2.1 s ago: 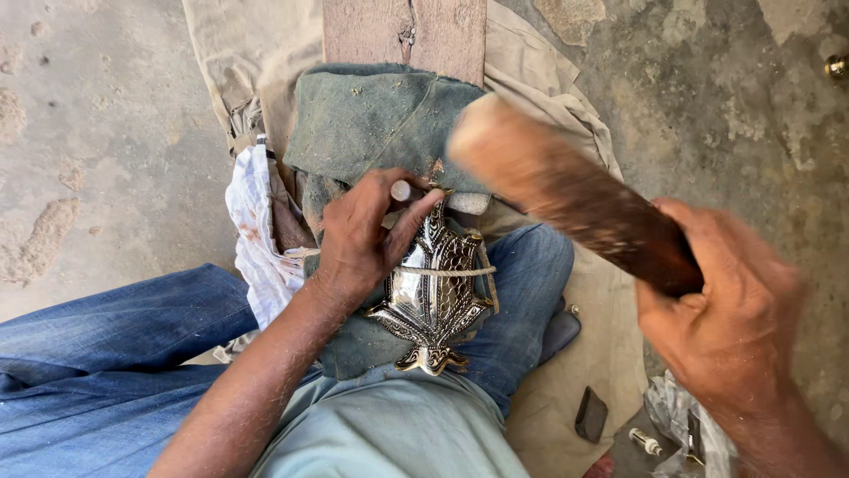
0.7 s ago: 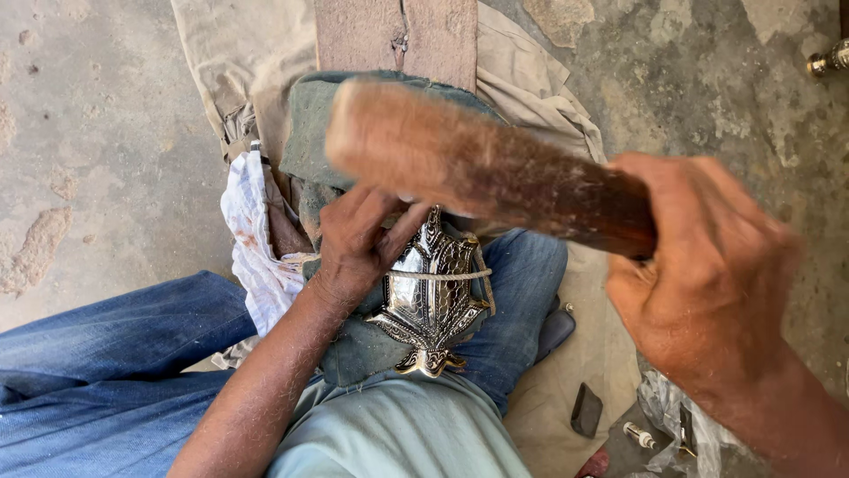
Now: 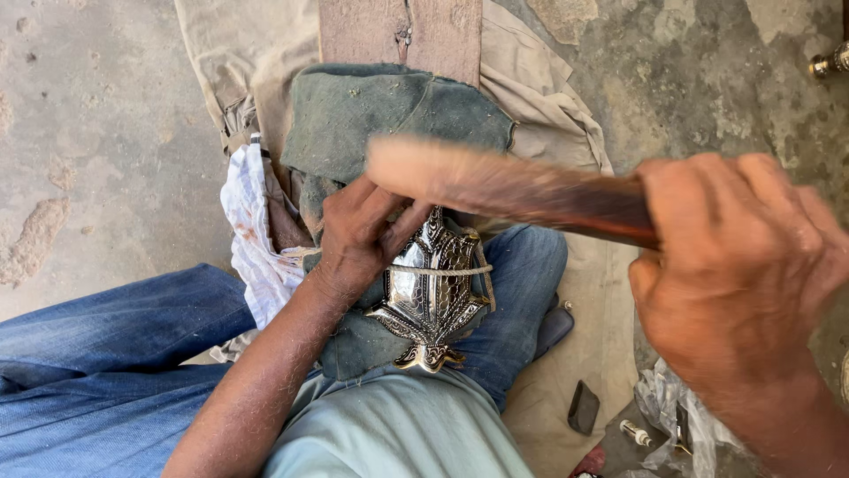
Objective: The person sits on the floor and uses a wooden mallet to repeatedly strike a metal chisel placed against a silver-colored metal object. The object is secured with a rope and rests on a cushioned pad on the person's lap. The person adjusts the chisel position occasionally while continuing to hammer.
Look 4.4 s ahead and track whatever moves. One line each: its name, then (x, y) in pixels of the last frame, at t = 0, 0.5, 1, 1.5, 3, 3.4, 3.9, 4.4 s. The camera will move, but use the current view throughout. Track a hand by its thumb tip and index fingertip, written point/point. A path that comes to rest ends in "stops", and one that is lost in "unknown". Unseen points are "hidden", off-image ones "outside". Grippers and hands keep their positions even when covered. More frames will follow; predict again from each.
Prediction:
wooden mallet: (520, 193) (518, 183) (566, 142) (674, 206) (590, 257) (614, 266) (603, 268) (646, 191)
metal chisel: hidden hidden (419, 185) (481, 191) (509, 205) (507, 215) (514, 185) (476, 185)
left hand: (424, 202)/(413, 188) (429, 200)/(423, 178) (429, 196)/(423, 170) (467, 214)/(482, 173) (479, 190)/(518, 185) (479, 195)/(518, 199) (499, 207)/(518, 177) (458, 209)/(475, 169)
right hand: (646, 218)/(642, 181) (641, 219)/(635, 169) (659, 205)/(670, 168) (591, 265)/(613, 224) (552, 286)/(569, 275) (546, 289)/(566, 282) (535, 294)/(561, 278) (606, 256)/(627, 238)

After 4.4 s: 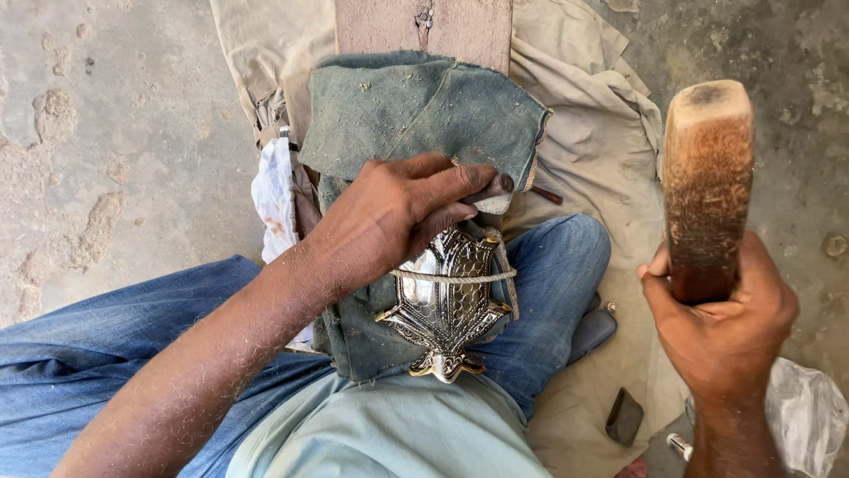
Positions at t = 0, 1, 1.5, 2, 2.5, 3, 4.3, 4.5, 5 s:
wooden mallet: (706, 193) (591, 204) (557, 280) (517, 370) (517, 370) hidden (590, 326) (731, 287) (814, 214)
metal chisel: (492, 187) (470, 192) (383, 254) (360, 214) (334, 171) hidden (442, 166) (472, 180) (473, 176)
ornate silver metal vase: (444, 292) (444, 292) (444, 292) (465, 289) (432, 280) (427, 282) (438, 287) (439, 300) (439, 300)
left hand: (472, 213)/(492, 169) (459, 212)/(472, 174) (384, 285)/(391, 263) (478, 208)/(445, 193) (379, 150)/(362, 133) (407, 342)/(381, 233) (457, 215)/(445, 183) (469, 222)/(468, 166) (466, 213)/(469, 154)
right hand: (649, 268)/(675, 250) (652, 284)/(661, 253) (477, 390)/(489, 359) (486, 377)/(485, 355) (421, 388)/(413, 365) (502, 341)/(512, 306) (587, 374)/(610, 305) (630, 368)/(662, 291) (708, 236)/(740, 190)

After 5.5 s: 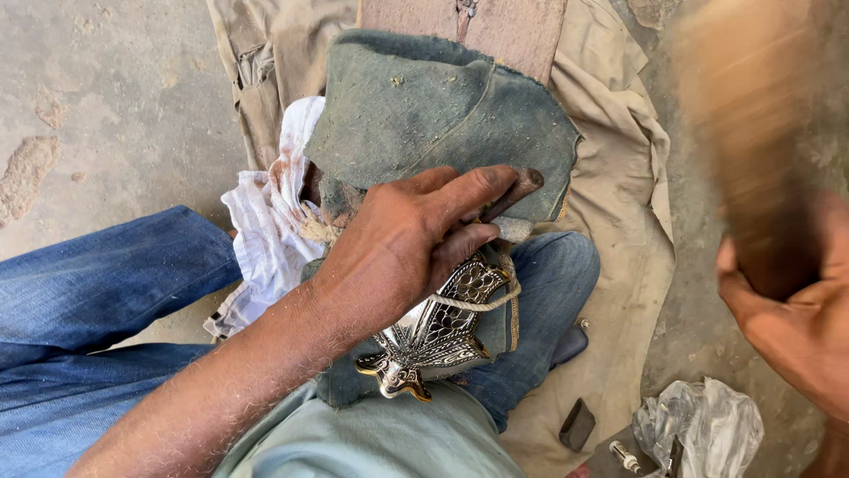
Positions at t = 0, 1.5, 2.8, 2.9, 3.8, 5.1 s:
wooden mallet: (756, 146) (741, 149) (726, 151) (691, 182) (766, 196) (692, 183)
metal chisel: (511, 195) (503, 196) (496, 200) (493, 201) (485, 206) (482, 190)
left hand: (493, 233)/(511, 168) (485, 236)/(505, 169) (481, 243)/(498, 178) (483, 242)/(501, 171) (478, 247)/(494, 183) (474, 236)/(487, 173)
right hand: (712, 255)/(721, 204) (717, 263)/(729, 219) (737, 275)/(743, 240) (729, 278)/(730, 232) (758, 320)/(782, 255) (711, 257)/(710, 204)

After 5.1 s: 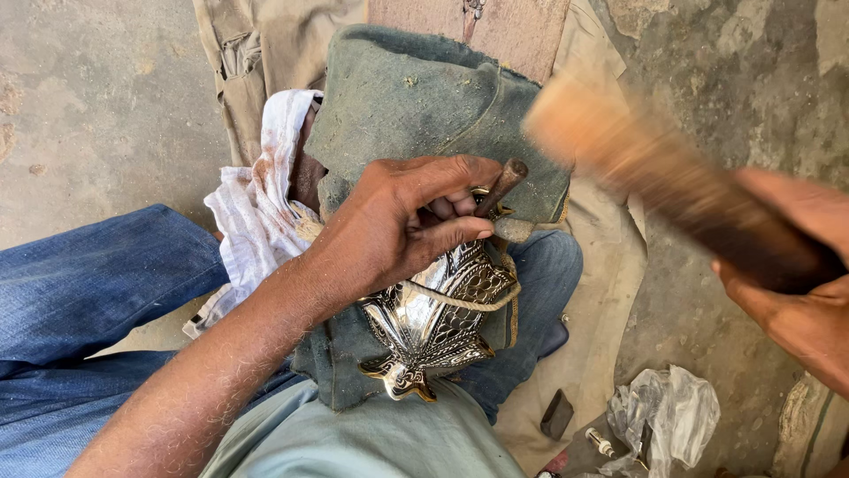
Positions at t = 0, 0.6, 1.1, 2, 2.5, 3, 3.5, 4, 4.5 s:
wooden mallet: (683, 186) (795, 141) (675, 170) (788, 191) (671, 257) (824, 179) (780, 103) (635, 157) (741, 280)
metal chisel: (499, 189) (495, 187) (484, 184) (522, 199) (522, 208) (474, 161) (474, 168) (470, 173) (562, 206)
left hand: (489, 233)/(505, 172) (486, 232)/(501, 174) (485, 226)/(496, 168) (501, 237)/(527, 180) (501, 243)/(532, 187) (485, 210)/(472, 165) (482, 219)/(473, 163) (474, 219)/(466, 169) (539, 229)/(569, 193)
right hand: (699, 255)/(699, 206) (715, 251)/(733, 191) (703, 274)/(733, 205) (721, 298)/(738, 288) (711, 307)/(732, 292) (716, 261)/(768, 197) (699, 210)/(707, 139) (676, 241)/(674, 177) (627, 350)/(663, 292)

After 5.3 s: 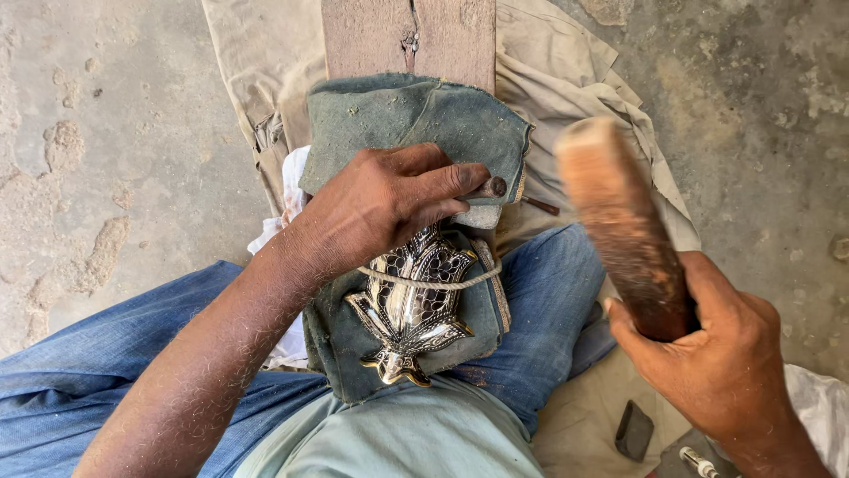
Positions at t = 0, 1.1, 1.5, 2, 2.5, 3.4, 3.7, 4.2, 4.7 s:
wooden mallet: (626, 232) (619, 225) (753, 257) (743, 240) (624, 272) (572, 340) (558, 320) (558, 336) (560, 326)
metal chisel: (484, 189) (489, 186) (495, 191) (488, 192) (488, 201) hidden hidden hidden (415, 183)
left hand: (463, 213)/(488, 168) (465, 204)/(490, 165) (464, 211)/(490, 174) (462, 210)/(493, 173) (447, 206)/(491, 185) (364, 323)/(374, 317) (366, 290)/(368, 267) (354, 264)/(374, 227) (427, 208)/(421, 179)
right hand: (611, 312)/(648, 279) (606, 298)/(638, 272) (617, 300)/(648, 285) (611, 302)/(648, 277) (616, 321)/(658, 294) (545, 351)/(558, 341) (530, 333)/(540, 324) (526, 341)/(536, 331) (534, 343)/(542, 315)

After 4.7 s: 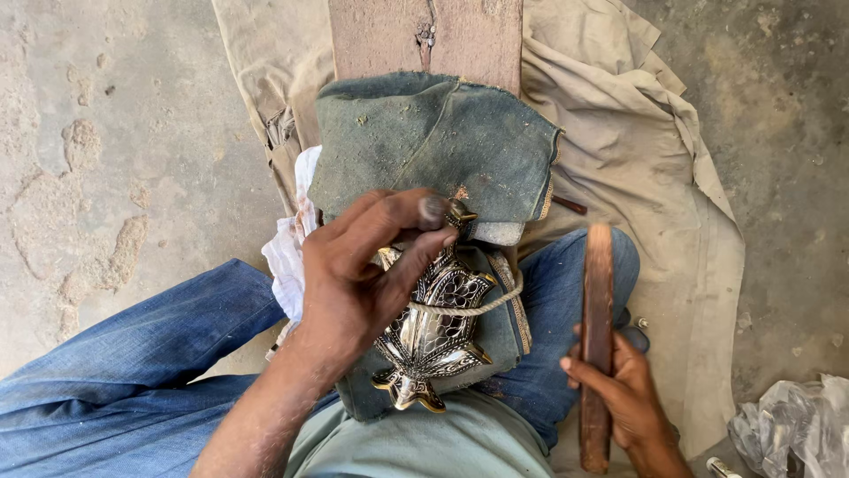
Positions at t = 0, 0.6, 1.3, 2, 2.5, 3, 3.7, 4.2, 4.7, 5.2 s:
wooden mallet: (597, 345) (752, 197) (679, 154) (621, 178) (608, 165) (712, 128) (819, 124) (724, 125) (707, 134) (613, 176)
metal chisel: (431, 212) (430, 211) (442, 205) (457, 197) (453, 199) (453, 196) (458, 194) (450, 192) (455, 193) (458, 199)
left hand: (445, 240)/(438, 210) (454, 224)/(432, 195) (455, 225)/(442, 189) (462, 225)/(455, 185) (462, 223)/(448, 182) (463, 222)/(445, 180) (466, 225)/(453, 179) (462, 223)/(445, 177) (462, 230)/(447, 182) (461, 231)/(449, 183)
right hand: (566, 362)/(576, 330) (718, 301)/(736, 261) (719, 287)/(744, 211) (726, 270)/(733, 198) (711, 258)/(730, 191) (714, 240)/(719, 181) (702, 191)/(726, 130) (732, 213)/(737, 158) (726, 247)/(730, 190) (723, 244)/(713, 184)

